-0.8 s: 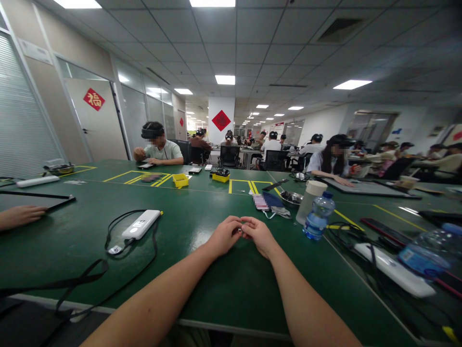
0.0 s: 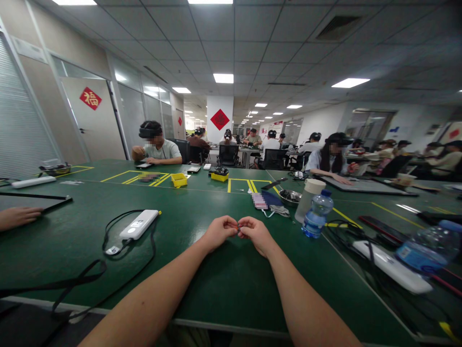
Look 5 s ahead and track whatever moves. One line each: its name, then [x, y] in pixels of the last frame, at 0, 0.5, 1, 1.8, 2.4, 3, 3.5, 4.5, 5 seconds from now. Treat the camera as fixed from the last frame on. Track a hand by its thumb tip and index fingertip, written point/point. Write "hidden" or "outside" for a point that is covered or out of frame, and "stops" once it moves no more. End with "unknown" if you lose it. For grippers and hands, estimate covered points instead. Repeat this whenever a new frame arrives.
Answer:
left hand: [238, 232]/[237, 226] [236, 228]/[235, 224] [236, 227]/[236, 225] [224, 212]/[237, 225] [224, 212]/[237, 226] [225, 213]/[237, 227] [225, 213]/[237, 227] [230, 217]/[236, 224] [236, 230]/[235, 226]
right hand: [241, 230]/[240, 225] [242, 231]/[242, 223] [242, 228]/[242, 223] [254, 214]/[242, 225] [260, 213]/[243, 226] [258, 213]/[242, 226] [255, 214]/[243, 226] [242, 226]/[242, 225] [241, 227]/[241, 226]

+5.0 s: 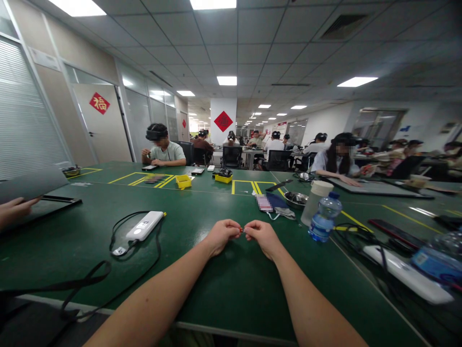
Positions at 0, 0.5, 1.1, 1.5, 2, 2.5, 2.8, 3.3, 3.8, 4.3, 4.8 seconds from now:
small silver metal part: [244, 230] [245, 230] [245, 229] [244, 230] [244, 229] [243, 230] [245, 229] [251, 223] [247, 226] stops
right hand: [246, 229]/[246, 229] [246, 229]/[246, 229] [246, 229]/[246, 229] [246, 229]/[246, 229] [246, 229]/[246, 229] [245, 230]/[245, 230] [247, 228]/[247, 228] [255, 222]/[255, 221] [252, 227]/[251, 226] stops

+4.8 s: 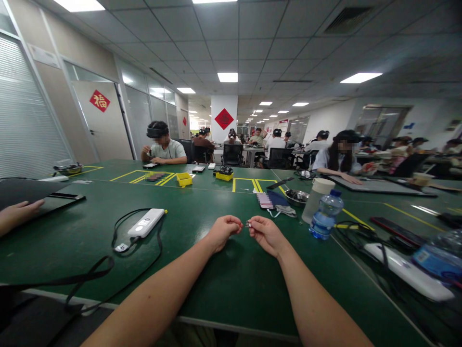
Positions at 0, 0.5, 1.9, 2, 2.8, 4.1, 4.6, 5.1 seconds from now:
left hand: [239, 230]/[240, 224] [240, 231]/[241, 226] [244, 230]/[246, 227] [244, 228]/[245, 226] [246, 229]/[247, 230] [246, 228]/[247, 231] [245, 228]/[247, 231] [244, 227]/[247, 227]

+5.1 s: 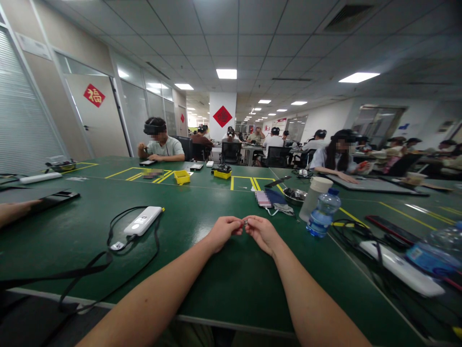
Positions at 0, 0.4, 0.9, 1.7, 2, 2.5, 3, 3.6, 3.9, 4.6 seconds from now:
left hand: [243, 225]/[245, 225] [242, 228]/[245, 223] [242, 228]/[246, 224] [241, 224]/[245, 226] [243, 225]/[246, 229] [243, 225]/[246, 230] [238, 225]/[242, 221] [235, 220]/[237, 216] [235, 220]/[236, 215] [240, 223]/[239, 220]

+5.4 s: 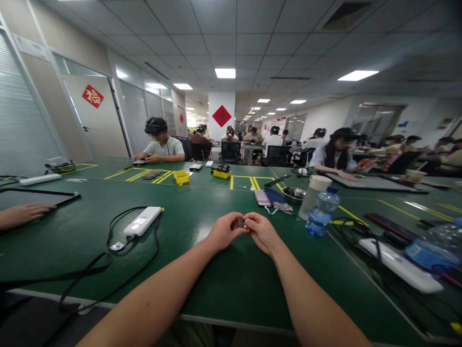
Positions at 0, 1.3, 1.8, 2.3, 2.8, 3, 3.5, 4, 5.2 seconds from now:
small red piece: hidden hidden hidden hidden hidden hidden [241, 233] [241, 234] [249, 216]
left hand: [247, 231]/[245, 220] [228, 217]/[230, 211] [235, 232]/[237, 231] [189, 219]/[191, 218] [190, 205]/[192, 207] [218, 210]/[220, 214] [233, 231]/[240, 224] [234, 233]/[240, 232] [244, 219]/[244, 214]
right hand: [246, 222]/[246, 219] [256, 212]/[249, 219] [257, 211]/[249, 219] [258, 211]/[253, 217] [259, 210]/[253, 217] [253, 213]/[249, 220] [257, 228]/[254, 229] [243, 236]/[242, 236] [253, 215]/[252, 214]

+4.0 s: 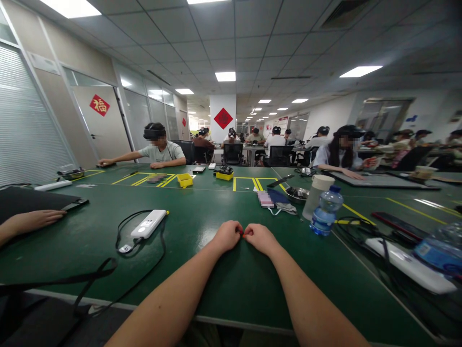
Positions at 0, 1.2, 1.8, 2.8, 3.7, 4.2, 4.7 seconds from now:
small silver metal part: hidden [249, 218] [243, 225] stops
small red piece: [245, 235] [252, 217] hidden hidden hidden hidden hidden
left hand: [238, 234]/[243, 234] [247, 220]/[247, 215] [243, 225]/[245, 221] [238, 217]/[244, 221] [239, 217]/[245, 222] stops
right hand: [247, 237]/[246, 237] [255, 216]/[255, 215] [248, 225]/[248, 223] [259, 212]/[250, 223] stops

